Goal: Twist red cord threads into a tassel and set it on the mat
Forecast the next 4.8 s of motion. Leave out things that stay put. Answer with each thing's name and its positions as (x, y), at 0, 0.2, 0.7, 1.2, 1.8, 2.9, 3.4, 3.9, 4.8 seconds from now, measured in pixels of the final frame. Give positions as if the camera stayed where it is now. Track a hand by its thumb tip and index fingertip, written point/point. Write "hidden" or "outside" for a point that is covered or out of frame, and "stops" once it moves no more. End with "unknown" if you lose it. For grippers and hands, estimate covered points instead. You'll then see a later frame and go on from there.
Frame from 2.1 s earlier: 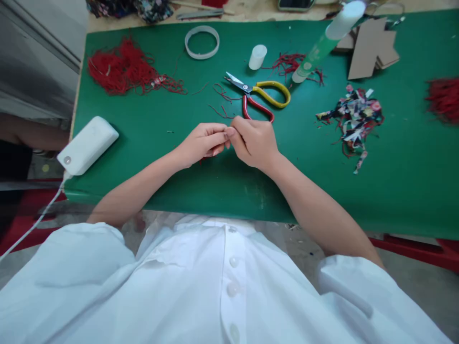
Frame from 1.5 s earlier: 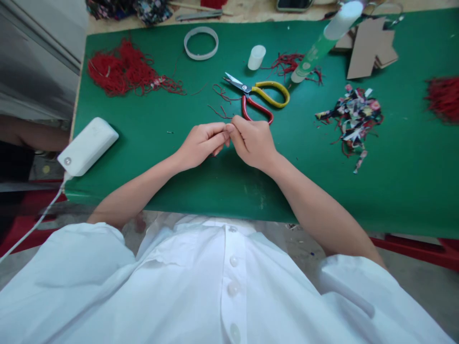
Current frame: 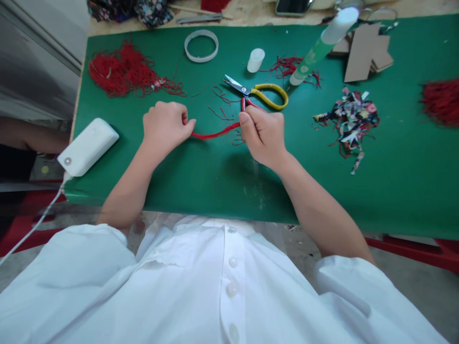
red thread tassel bundle: (214, 135) (214, 139) (222, 144) (218, 116) (217, 129) (224, 148) (211, 139) (198, 131) (195, 127)
left hand: (192, 123)/(183, 126) (200, 115)/(188, 118) (230, 123)/(225, 153) (215, 96)/(208, 127) (211, 101)/(227, 116) (236, 130)/(230, 150) (241, 132)/(228, 150) (196, 109)/(188, 132) (185, 109)/(189, 127)
right hand: (243, 112)/(245, 135) (239, 117)/(238, 136) (230, 130)/(235, 144) (232, 115)/(227, 136) (217, 119)/(223, 143) (223, 137)/(231, 139) (232, 132)/(234, 141) (196, 97)/(197, 100) (206, 84)/(212, 86)

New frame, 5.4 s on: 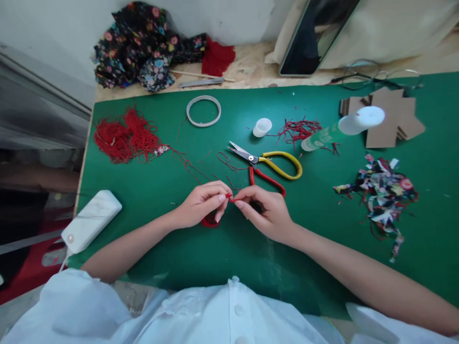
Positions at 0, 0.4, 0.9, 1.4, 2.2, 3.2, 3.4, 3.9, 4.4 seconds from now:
red thread tassel bundle: (212, 217) (212, 212) (209, 209) (211, 211) (220, 210) (216, 211) (220, 211) (228, 212) (224, 209)
single thin red cord: (228, 191) (233, 189) (234, 186) (233, 188) (231, 205) (231, 207) stops
left hand: (228, 194)/(222, 212) (217, 193)/(215, 209) (214, 186)/(216, 203) (216, 193)/(217, 205) (223, 204)/(227, 212) (221, 202)/(221, 213) (223, 206)/(222, 218) (226, 211)/(229, 218) (224, 207)/(227, 216)
right hand: (236, 201)/(235, 201) (248, 192)/(242, 192) (249, 200)/(243, 199) (246, 196)/(244, 193) (239, 206)/(233, 208) (236, 208)/(234, 209) (234, 209)/(235, 212) stops

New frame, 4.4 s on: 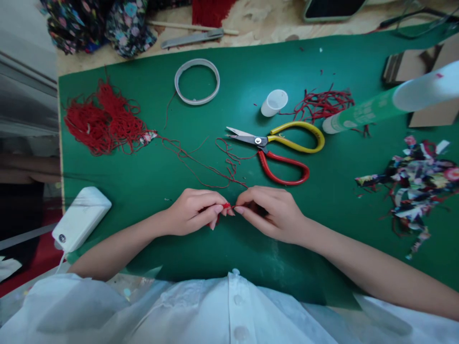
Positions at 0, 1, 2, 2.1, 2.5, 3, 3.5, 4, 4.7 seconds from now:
red thread tassel bundle: (223, 208) (230, 218) (214, 215) (213, 215) (209, 215) (202, 206) (198, 211) (69, 185) (135, 181)
single thin red cord: (233, 208) (234, 215) (234, 208) (234, 209) (233, 205) (229, 192) (231, 183) (225, 186) (225, 184)
left hand: (222, 207)/(226, 217) (227, 220)/(230, 222) (221, 203)/(217, 217) (221, 203)/(218, 217) (215, 196)/(214, 211) (195, 166)/(180, 182) (187, 180)/(185, 196) (71, 168)/(90, 175) (157, 182)/(162, 170)
right hand: (237, 206)/(238, 210) (235, 211)/(239, 216) (241, 213)/(255, 223) (242, 212)/(254, 222) (249, 212)/(252, 219) (261, 209)/(280, 220) (261, 195)/(279, 209) (253, 199)/(274, 212) (246, 202)/(268, 217)

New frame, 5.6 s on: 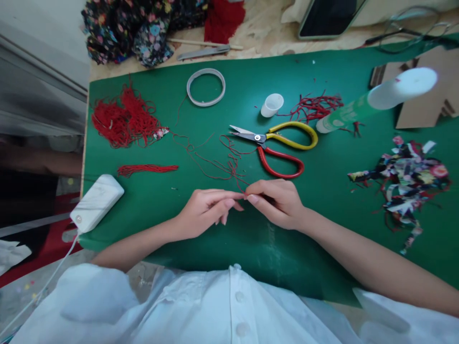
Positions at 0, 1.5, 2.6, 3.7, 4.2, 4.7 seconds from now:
single thin red cord: (234, 182) (240, 196) (232, 181) (237, 188) (235, 186) (236, 190)
left hand: (231, 197)/(243, 198) (225, 165)/(223, 179) (235, 188)/(230, 205) (239, 194)/(229, 209) (236, 191)/(227, 205) (233, 186)/(224, 201)
right hand: (246, 196)/(245, 202) (240, 247)/(247, 242) (238, 198)/(237, 193) (248, 189)/(246, 190) (245, 192)/(237, 197) (247, 188)/(250, 196)

